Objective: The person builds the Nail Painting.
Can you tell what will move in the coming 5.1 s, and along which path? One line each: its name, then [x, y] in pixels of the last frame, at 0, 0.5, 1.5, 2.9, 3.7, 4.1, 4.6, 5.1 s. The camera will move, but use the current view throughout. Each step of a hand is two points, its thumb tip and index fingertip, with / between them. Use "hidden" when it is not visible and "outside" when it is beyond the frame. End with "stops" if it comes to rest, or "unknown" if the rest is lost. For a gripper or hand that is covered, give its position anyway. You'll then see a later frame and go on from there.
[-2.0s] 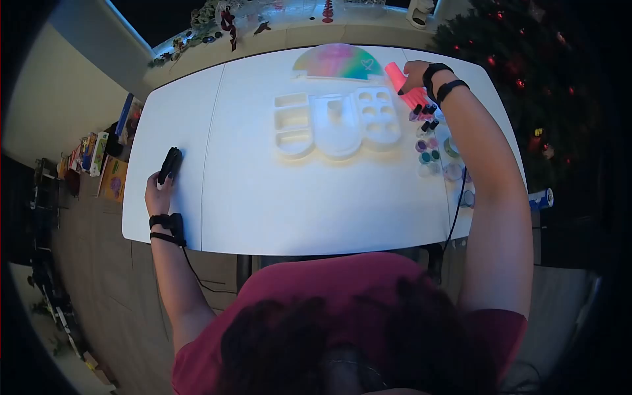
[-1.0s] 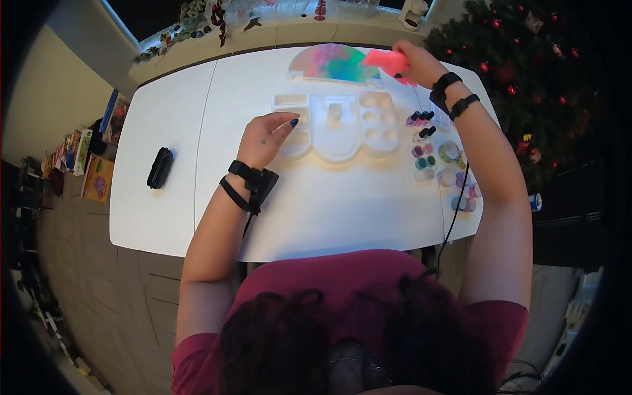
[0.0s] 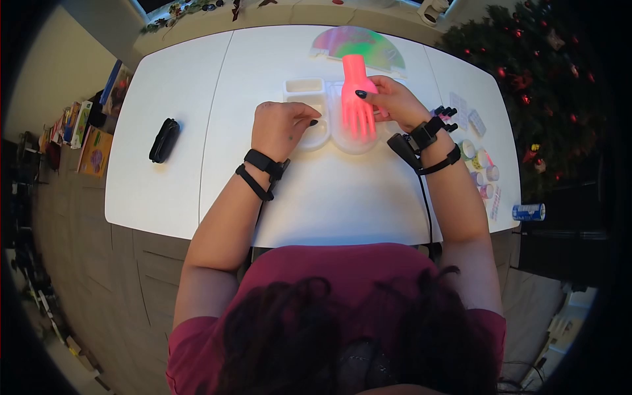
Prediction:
pink practice hand: [357, 97] [355, 93] [357, 89] [374, 99] [346, 91] [354, 85] [376, 103] [376, 103]
purple nail polish bottle: [435, 112] [435, 112] [435, 112] [435, 112] [435, 112] [435, 112] [436, 106] [437, 98]
left hand: [308, 118]/[312, 113] [327, 128]/[326, 124] [324, 134]/[328, 101] [322, 130]/[323, 100] [322, 129]/[327, 99] [321, 130]/[329, 96] [298, 110]/[302, 84] [339, 110]/[339, 87]
right hand: [358, 90]/[358, 84] [346, 99]/[365, 66] [352, 102]/[365, 68] [370, 86]/[378, 73] [344, 107]/[355, 72] [349, 107]/[367, 67] [425, 102]/[420, 85] [443, 94]/[442, 85]

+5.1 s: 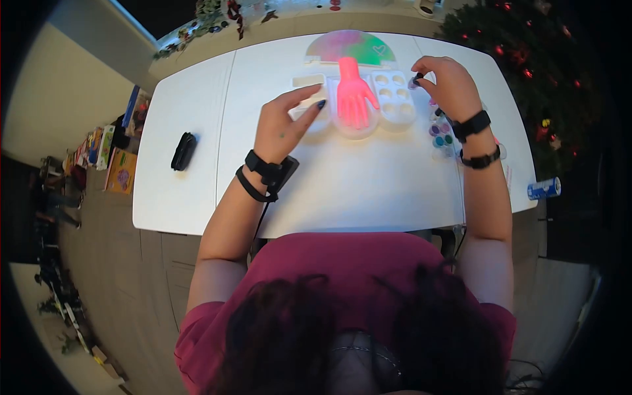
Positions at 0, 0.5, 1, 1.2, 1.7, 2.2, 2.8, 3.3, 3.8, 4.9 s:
purple nail polish bottle: [416, 80] [298, 68] [295, 78] stops
magenta nail polish bottle: hidden hidden [438, 98] [437, 97] [380, 77] [296, 64] [301, 73] stops
pink nail polish bottle: [441, 99] [441, 99] [441, 99] [441, 99] [441, 99] [441, 99] [441, 99] [398, 85] [313, 65] [311, 74]
left hand: [320, 105]/[318, 86] [299, 72]/[298, 62] [296, 79]/[292, 69] [296, 79]/[292, 69] [356, 84]/[355, 66] [304, 69]/[299, 62] [306, 78]/[301, 68] [385, 94]/[388, 71] [310, 64]/[307, 56] [368, 97]/[365, 80]
right hand: [422, 76]/[419, 67] [411, 86]/[406, 61] [446, 100]/[436, 89] [445, 95]/[436, 86] [399, 73]/[389, 63] [446, 81]/[438, 67] [445, 96]/[439, 89] [408, 80]/[408, 64] [421, 99]/[418, 77] [441, 108]/[435, 100]

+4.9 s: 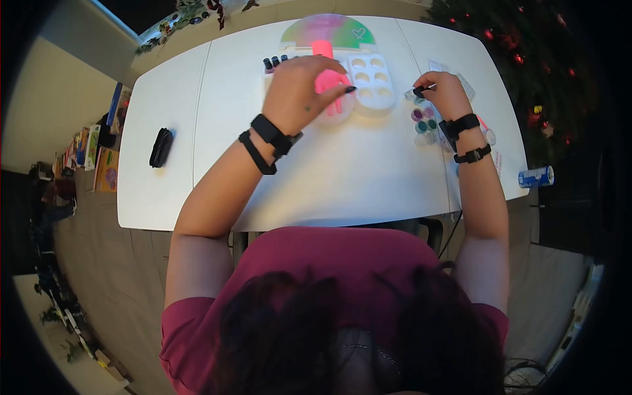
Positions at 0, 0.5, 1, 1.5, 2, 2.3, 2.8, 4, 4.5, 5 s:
pale glitter nail polish bottle: [415, 93] [346, 95] [273, 79] stops
teal nail polish bottle: [422, 97] [365, 102] [357, 125] [354, 122] [297, 88] [285, 77] [277, 78] stops
nail sticker sheet: [497, 170] [497, 170] [497, 170] [497, 170] [497, 170] [497, 170] [497, 170] [496, 172] [501, 180] [473, 116]
left hand: [342, 82]/[337, 65] [345, 104]/[345, 89] [269, 84]/[267, 70] [294, 98]/[292, 75] [297, 98]/[296, 84] [281, 77]/[288, 65] [273, 80]/[281, 66] [252, 140]/[256, 128] [261, 147]/[265, 135] [258, 148]/[262, 135]
right hand: [424, 92]/[418, 83] [374, 104]/[366, 88] [367, 121]/[362, 101] [362, 122]/[360, 96] [374, 132]/[378, 107] [405, 157]/[404, 141] [429, 170]/[431, 154] [497, 187]/[503, 195] [501, 198]/[505, 196] [494, 159]/[500, 141]

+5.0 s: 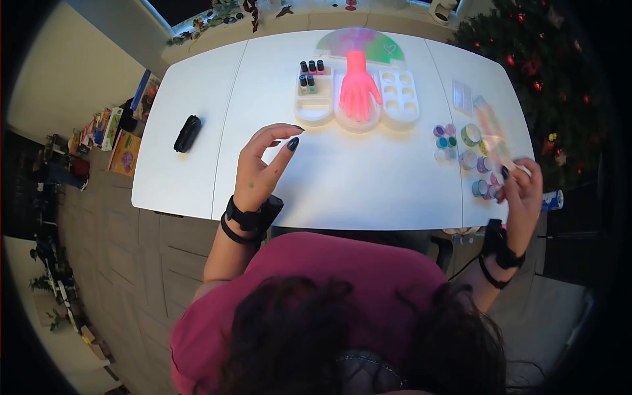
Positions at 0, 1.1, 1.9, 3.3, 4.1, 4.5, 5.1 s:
nail sticker sheet: [492, 133] [333, 87] stops
small pink nail file: [499, 143] [499, 143] [494, 145] [325, 62] [331, 67] stops
left hand: [291, 141]/[296, 130] [297, 123]/[300, 110] [301, 113]/[305, 102] [297, 91]/[297, 87] [299, 93]/[300, 89] stops
right hand: [509, 175]/[516, 158] [397, 66]/[406, 54] [496, 143]/[495, 139] [332, 55]/[328, 56] [337, 56]/[333, 60] [332, 59]/[333, 62] [333, 46]/[325, 45]

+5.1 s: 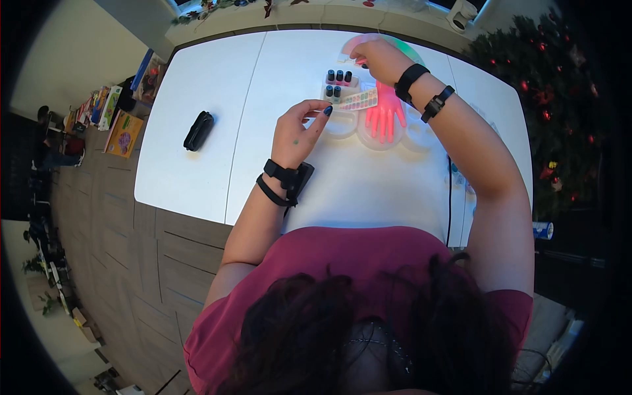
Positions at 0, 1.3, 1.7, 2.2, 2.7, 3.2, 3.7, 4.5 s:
pack of false nails: [495, 135] [495, 135] [494, 132] [493, 127] [373, 105] [331, 114] [339, 110] [348, 126]
left hand: [325, 110]/[326, 104] [320, 114]/[321, 107] [324, 117]/[326, 112] [313, 113]/[315, 110] [320, 127]/[324, 116] [320, 115]/[319, 98] [318, 118]/[319, 98] [341, 140]/[342, 131]
right hand: [364, 58]/[356, 56] [398, 65]/[406, 58] [495, 138]/[498, 132] [494, 137]/[496, 118] [393, 100]/[392, 89] [346, 108]/[338, 91] [351, 109]/[351, 90] [462, 178]/[462, 169]

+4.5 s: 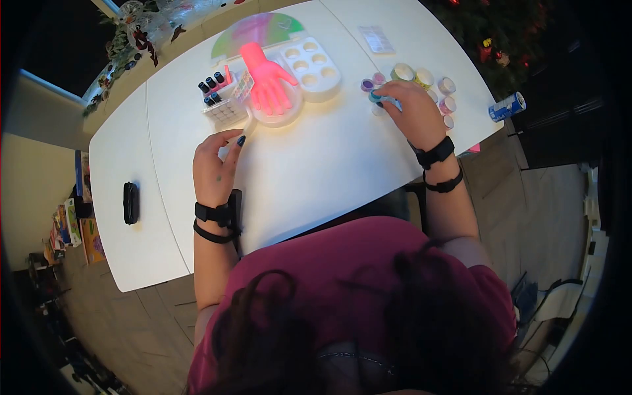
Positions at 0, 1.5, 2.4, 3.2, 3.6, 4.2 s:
pink glitter pot: [378, 79] [321, 58] [318, 58] [318, 58] [318, 58] hidden
teal glitter pot: [374, 97] [374, 97] [374, 97] [382, 92] [369, 87] [308, 74]
right hand: [386, 99]/[380, 91] [324, 63]/[310, 49] [322, 57]/[314, 53] [394, 94]/[378, 89] [381, 89]/[367, 87] [317, 70]/[302, 72]

